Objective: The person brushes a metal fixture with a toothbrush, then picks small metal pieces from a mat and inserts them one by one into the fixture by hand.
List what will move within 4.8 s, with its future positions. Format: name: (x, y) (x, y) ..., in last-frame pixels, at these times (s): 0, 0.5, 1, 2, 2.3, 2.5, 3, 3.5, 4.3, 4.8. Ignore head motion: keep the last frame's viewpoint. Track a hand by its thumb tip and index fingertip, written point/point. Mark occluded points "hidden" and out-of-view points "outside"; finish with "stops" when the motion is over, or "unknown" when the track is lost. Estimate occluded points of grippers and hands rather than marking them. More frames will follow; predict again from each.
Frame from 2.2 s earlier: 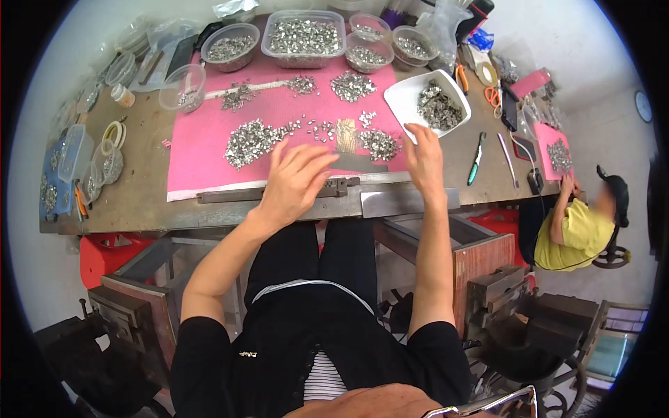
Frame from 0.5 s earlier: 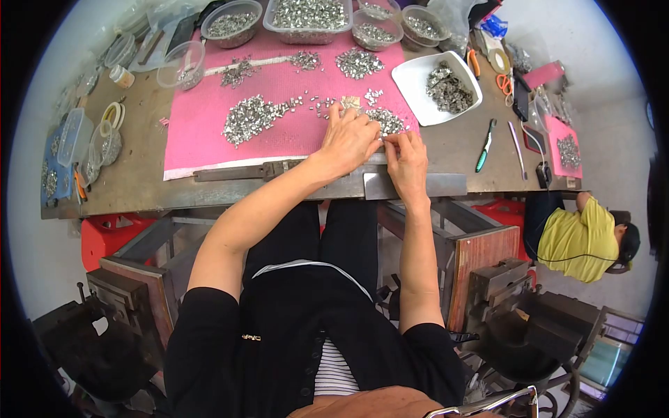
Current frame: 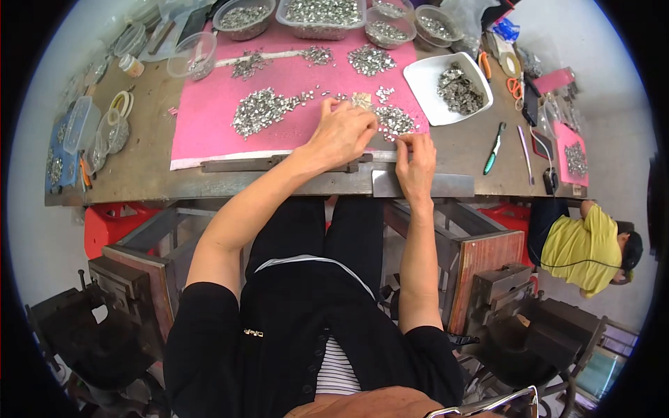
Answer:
small silver metal piece: (397, 137) (340, 155) hidden hidden hidden hidden hidden hidden hidden hidden
small silver metal piece: hidden hidden (391, 148) (331, 156) (327, 155) (328, 154) hidden hidden hidden hidden
left hand: (371, 134)/(369, 131) (332, 163)/(330, 156) (331, 162)/(331, 158) (319, 160)/(319, 154) (316, 160)/(316, 154) (319, 160)/(319, 153) (332, 165)/(333, 158) (328, 164)/(328, 157) stops
right hand: (399, 143)/(403, 142) (345, 161)/(346, 156) (396, 156)/(395, 149) (337, 158)/(339, 153) (331, 163)/(333, 156) (333, 162)/(334, 154) (355, 154)/(355, 149) (349, 157)/(350, 152) (339, 166)/(336, 156) (351, 172)/(341, 159)

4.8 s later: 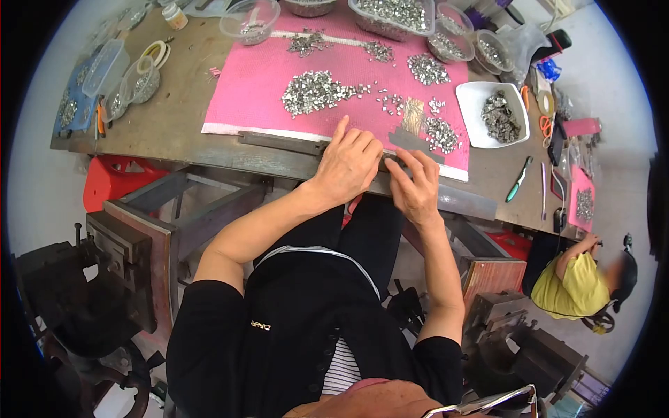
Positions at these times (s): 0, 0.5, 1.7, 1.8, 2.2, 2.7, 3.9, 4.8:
small silver metal piece: hidden hidden hidden hidden (344, 112) (343, 113) (335, 109) (355, 152)
left hand: (373, 158)/(376, 152) (368, 157)/(365, 135) (320, 113)/(317, 109) (322, 114)/(319, 109) (326, 116)/(322, 112) (329, 124)/(327, 119) (326, 116)/(325, 111) (325, 115)/(323, 112)
right hand: (395, 175)/(391, 160) (399, 171)/(409, 155) (365, 122)/(360, 117) (360, 122)/(357, 117) (350, 118)/(351, 113) (349, 117)/(352, 115) (343, 111)/(348, 109) (361, 158)/(362, 154)

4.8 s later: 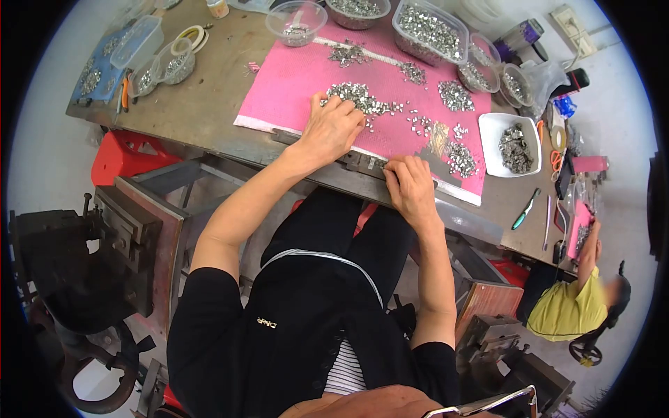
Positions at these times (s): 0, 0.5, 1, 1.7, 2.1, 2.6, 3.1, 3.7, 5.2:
small silver metal piece: hidden (358, 188) (359, 188) (359, 188) (359, 186) (374, 161) (396, 167) hidden hidden
left hand: (360, 126)/(358, 124) (357, 134)/(357, 131) (381, 169)/(381, 164) (352, 194)/(355, 187) (356, 192)/(355, 188) (365, 165)/(367, 163) (387, 170)/(389, 165) (390, 167)/(389, 160) (371, 128)/(369, 125)
right hand: (389, 173)/(391, 168) (372, 130)/(378, 129) (396, 169)/(400, 167) (393, 177)/(393, 168) (390, 156)/(392, 151) (393, 135)/(396, 135) (400, 175)/(404, 172) (409, 172)/(414, 168) (392, 173)/(397, 168)

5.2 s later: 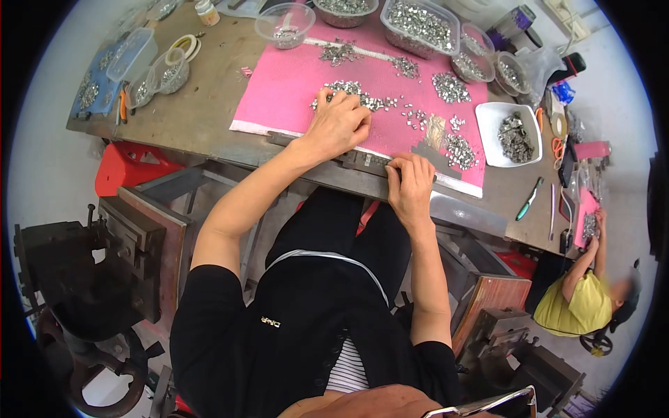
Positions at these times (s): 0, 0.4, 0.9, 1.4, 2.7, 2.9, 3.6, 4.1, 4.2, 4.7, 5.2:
small silver metal piece: (369, 118) (361, 122) (395, 161) (396, 161) hidden hidden hidden hidden hidden hidden hidden
small silver metal piece: hidden hidden hidden hidden hidden hidden (422, 129) (416, 138) (402, 151) (377, 158) hidden
left hand: (365, 124)/(363, 122) (356, 126)/(356, 122) (390, 162)/(390, 158) (389, 166)/(391, 160) (390, 151)/(390, 145) (391, 147)/(389, 142) (389, 133)/(389, 129) (388, 136)/(388, 133) (387, 137)/(388, 134) (368, 163)/(369, 156) (379, 162)/(378, 154)
right hand: (389, 169)/(394, 163) (416, 170)/(420, 165) (424, 168)/(427, 166) (423, 169)/(426, 167) (418, 140)/(421, 135) (414, 135)/(419, 133) (424, 134)/(429, 132) (417, 143)/(422, 140) (405, 155)/(411, 151) (381, 164)/(384, 158) (412, 142)/(413, 137)

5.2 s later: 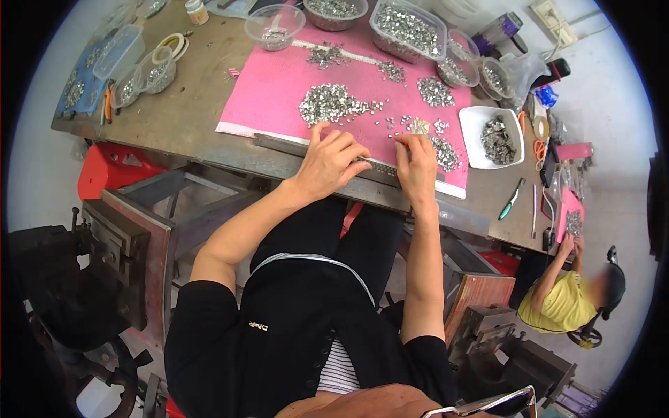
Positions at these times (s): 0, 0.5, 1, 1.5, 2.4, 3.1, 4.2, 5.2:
small silver metal piece: hidden (391, 130) (371, 160) hidden hidden hidden hidden hidden
small silver metal piece: hidden hidden hidden (388, 122) (393, 139) (385, 164) (386, 165) hidden
left hand: (365, 165)/(364, 156) (361, 162)/(359, 157) (364, 164)/(361, 155) (368, 143)/(365, 136) (376, 121)/(374, 117) (377, 168)/(378, 163) stops
right hand: (397, 145)/(399, 140) (392, 136)/(397, 136) (375, 165)/(377, 162) (392, 128)/(393, 124) (392, 148)/(394, 143) (387, 169)/(390, 167) (391, 168)/(396, 165) (398, 161)/(398, 154)

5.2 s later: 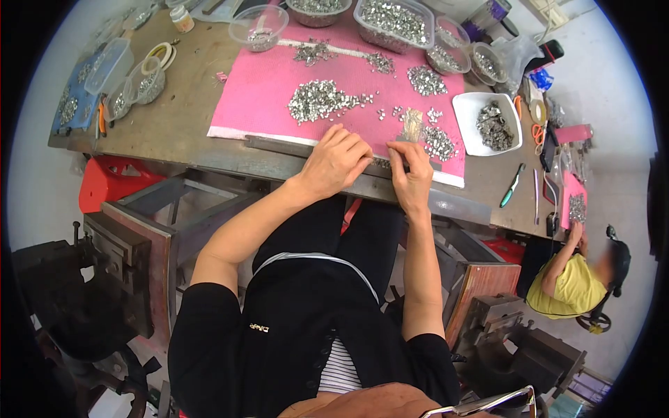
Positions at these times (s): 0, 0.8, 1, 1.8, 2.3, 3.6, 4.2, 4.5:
small silver metal piece: hidden (391, 133) (388, 155) (375, 158) (376, 157) hidden hidden hidden
left hand: (367, 162)/(365, 156) (363, 160)/(360, 154) (363, 160)/(363, 154) (365, 157)/(363, 152) (364, 160)/(362, 154) (364, 157)/(362, 149) (378, 131)/(387, 110) (366, 116)/(368, 88)
right hand: (391, 153)/(391, 146) (390, 138)/(394, 135) (389, 160)/(394, 150) (374, 164)/(382, 153) (383, 161)/(384, 154) (386, 161)/(387, 155) (395, 128)/(400, 108) (386, 132)/(386, 112)

